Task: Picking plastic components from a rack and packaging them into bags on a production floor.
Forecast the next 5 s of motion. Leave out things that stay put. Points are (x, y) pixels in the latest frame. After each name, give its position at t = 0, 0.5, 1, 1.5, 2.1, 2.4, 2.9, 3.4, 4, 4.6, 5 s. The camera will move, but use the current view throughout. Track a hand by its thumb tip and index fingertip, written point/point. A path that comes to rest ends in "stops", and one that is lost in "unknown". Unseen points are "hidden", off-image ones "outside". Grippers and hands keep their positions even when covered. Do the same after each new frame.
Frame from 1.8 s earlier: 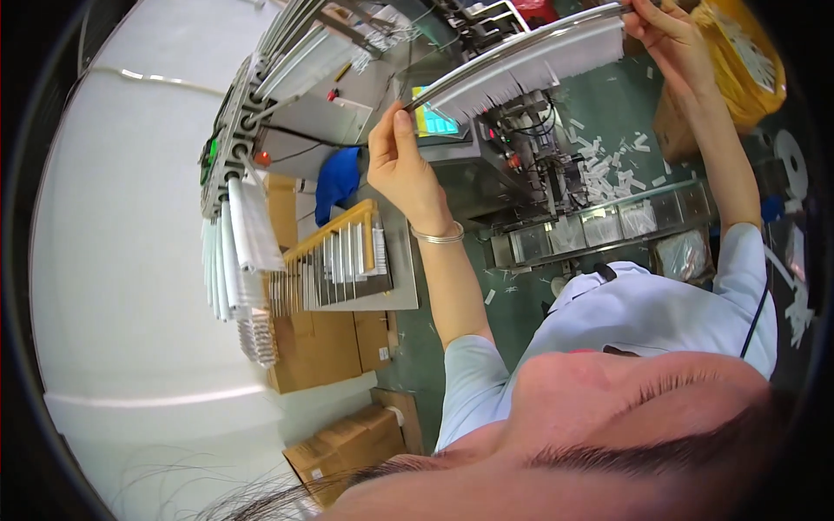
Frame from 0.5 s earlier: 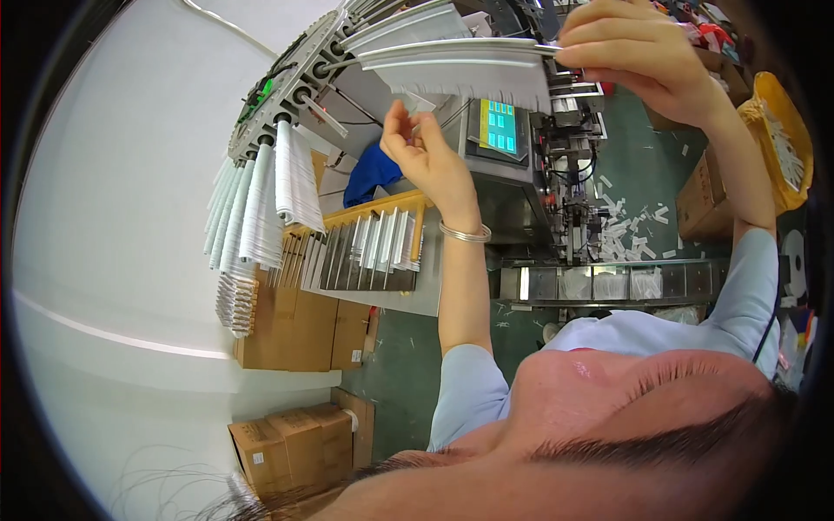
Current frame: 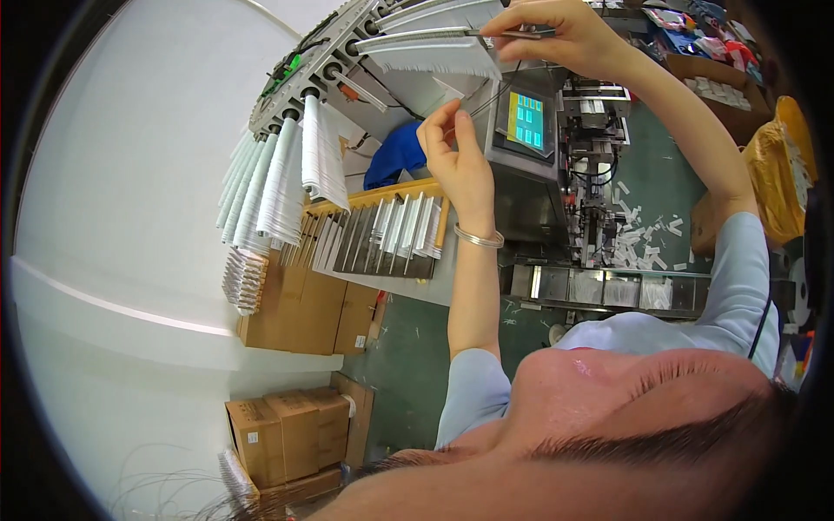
long metal rod: (476, 33) (602, 57) (619, 51) (511, 318) (397, 338) (401, 335) (377, 334) (372, 342) (373, 344) (385, 333) (393, 335)
row of white plastic floss picks: hidden hidden hidden hidden hidden (387, 231) (387, 231) (387, 231) (404, 343) (470, 300) (435, 320)
left hand: (464, 114)/(455, 103) (481, 53)/(470, 63) (607, 128)/(591, 121) (537, 233)/(528, 199) (396, 292)/(366, 267) (408, 222)/(400, 191) (414, 231)/(418, 194) (417, 240)/(421, 206) (400, 279)/(412, 255) (418, 247)/(432, 240) (432, 253)/(443, 239)
right hand: (518, 49)/(501, 36) (697, 119)/(677, 81) (734, 98)/(719, 77) (558, 242)/(547, 213) (421, 421)/(432, 393) (412, 429)/(421, 403) (359, 402)/(369, 391) (352, 412)/(362, 396) (351, 411)/(368, 395) (372, 390)/(385, 375) (375, 403)/(396, 384)

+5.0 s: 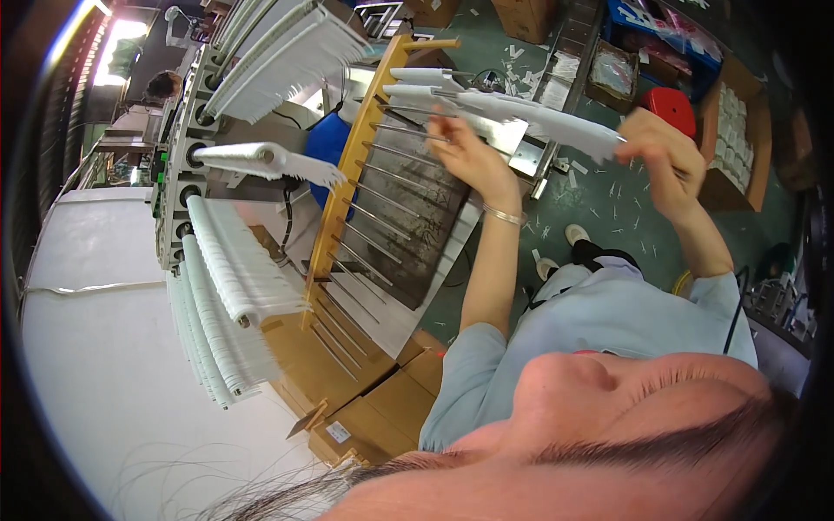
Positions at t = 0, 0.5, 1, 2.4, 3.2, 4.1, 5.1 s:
long metal rod: (554, 117) (559, 105) (595, 190) (650, 143) outside outside outside
row of white plastic floss picks: (541, 122) (543, 116) (586, 186) (640, 152) (527, 5) outside (293, 44)
left hand: (458, 117)/(448, 104) (445, 108)/(443, 95) (538, 98)/(552, 104) (641, 248)/(643, 241) (418, 32)/(416, 31) outside (414, 66)/(387, 61)
right hand: (659, 152)/(626, 152) (691, 130)/(638, 141) (614, 302)/(629, 269) (640, 64)/(640, 70) unknown

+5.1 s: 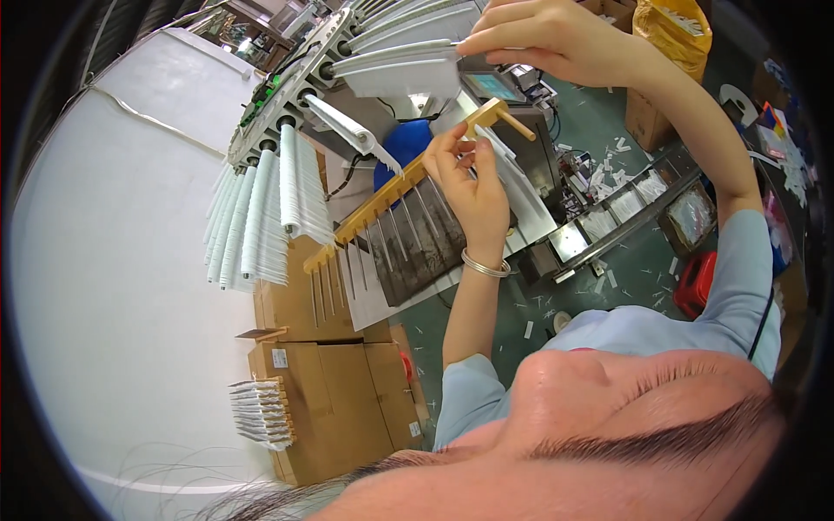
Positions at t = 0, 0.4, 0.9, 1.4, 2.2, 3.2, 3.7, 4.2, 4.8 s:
long metal rod: (437, 49) (459, 55) (603, 74) (612, 194) (550, 249) (576, 237) (611, 246) (468, 251) (436, 221)
wooden rack with metal pegs: (397, 208) (397, 208) (397, 208) (397, 208) (397, 208) (397, 208) (397, 208) (397, 208) (420, 189)
row of white plastic floss picks: hidden hidden hidden (485, 146) (493, 149) (593, 275) (614, 255) (473, 253) (448, 231)
left hand: (482, 142)/(465, 126) (466, 122)/(460, 116) (466, 86)/(458, 101) (499, 179)/(483, 170) (490, 162)/(483, 148) (478, 148)/(485, 137) (547, 213)/(559, 210) (414, 281)/(429, 281) (355, 257)/(376, 247)
right hand: (506, 60)/(480, 46) (516, 79)/(497, 53) (750, 145)/(713, 113) (706, 237)/(689, 226) (566, 338)/(572, 318) (609, 327)/(614, 314) (670, 316)/(672, 297) (521, 230)/(517, 220) (520, 123)/(514, 129)

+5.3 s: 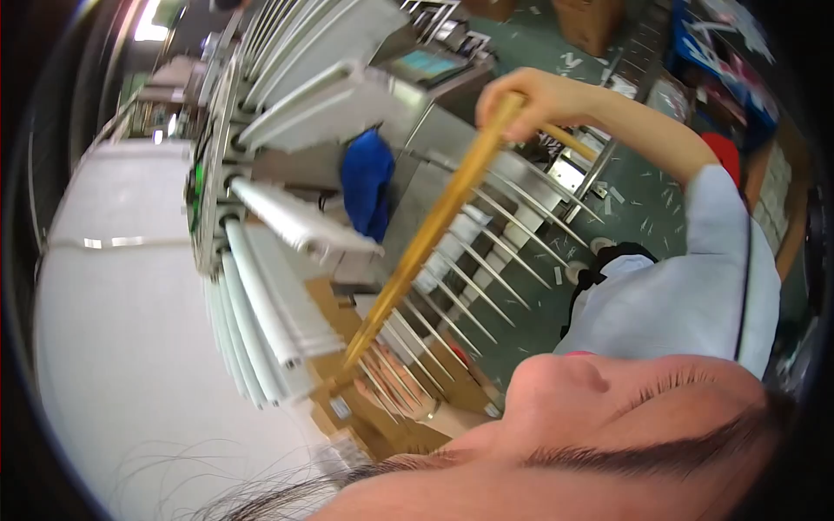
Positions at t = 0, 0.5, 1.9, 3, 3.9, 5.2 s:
wooden rack with metal pegs: (437, 247) (424, 392) (333, 364) (314, 385) stops
wooden peg rack full of white floss picks: hidden hidden (298, 455) (300, 450) (353, 442) outside
left hand: (352, 322)/(363, 300) (392, 502)/(381, 490) (327, 510)/(326, 510) (328, 508)/(329, 506) (331, 442)/(347, 437) (446, 436)/(456, 425)
right hand: (505, 139)/(486, 125) (521, 325)/(516, 323) (338, 335)/(342, 338) (346, 402)/(358, 400) (435, 385)/(452, 390) (691, 343)/(672, 363)

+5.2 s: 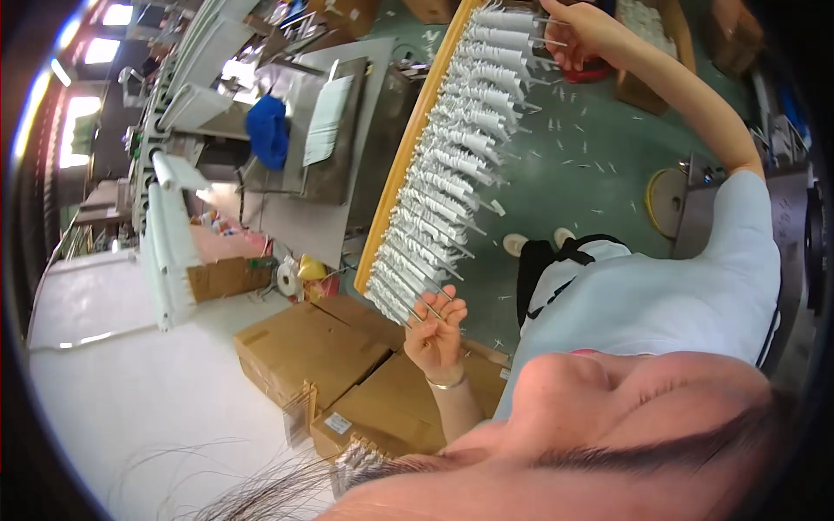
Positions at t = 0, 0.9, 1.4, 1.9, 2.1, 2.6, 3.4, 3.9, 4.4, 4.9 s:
wooden peg rack full of white floss picks: (443, 156) (306, 119) (272, 99) (275, 108) (276, 116) (273, 104) (303, 127) (306, 132) (306, 136) (315, 135)
left hand: (428, 328)/(426, 295) (275, 180)/(288, 179) (269, 278)/(282, 266) (270, 260)/(285, 245) (266, 256)/(282, 240) (257, 266)/(269, 250) (276, 237)/(295, 219) (258, 239)/(281, 216) (255, 234)/(281, 207) (267, 233)/(292, 210)
right hand: (547, 9)/(567, 48) outside/(366, 20) outside/(343, 4) outside/(337, 13) outside/(340, 13) outside outside/(355, 9) stops

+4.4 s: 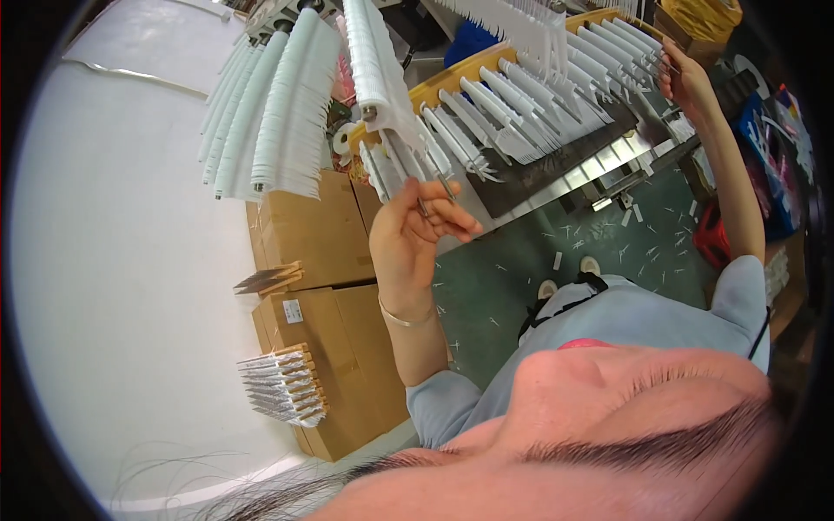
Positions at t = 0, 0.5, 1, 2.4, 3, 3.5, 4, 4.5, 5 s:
long metal rod: hidden hidden hidden hidden hidden hidden (563, 145) (590, 240) (527, 306)
row of white plastic floss picks: hidden hidden hidden hidden hidden hidden (566, 168) (592, 256) (527, 316)
left hand: (403, 184)/(456, 189) (411, 187)/(458, 193) (392, 222)/(444, 220) (341, 228)/(376, 177) (419, 277)/(414, 251) (520, 167)/(483, 168) (510, 195)/(496, 176) (493, 242)/(492, 227) (470, 228)/(508, 235)
right hand: (669, 39)/(669, 64) (667, 33)/(668, 62) (679, 38)/(673, 65) (638, 132)/(637, 126) (625, 135)/(616, 105) (589, 135)/(585, 94) (605, 128)/(605, 122) (663, 241)/(661, 241) (583, 428)/(579, 389)

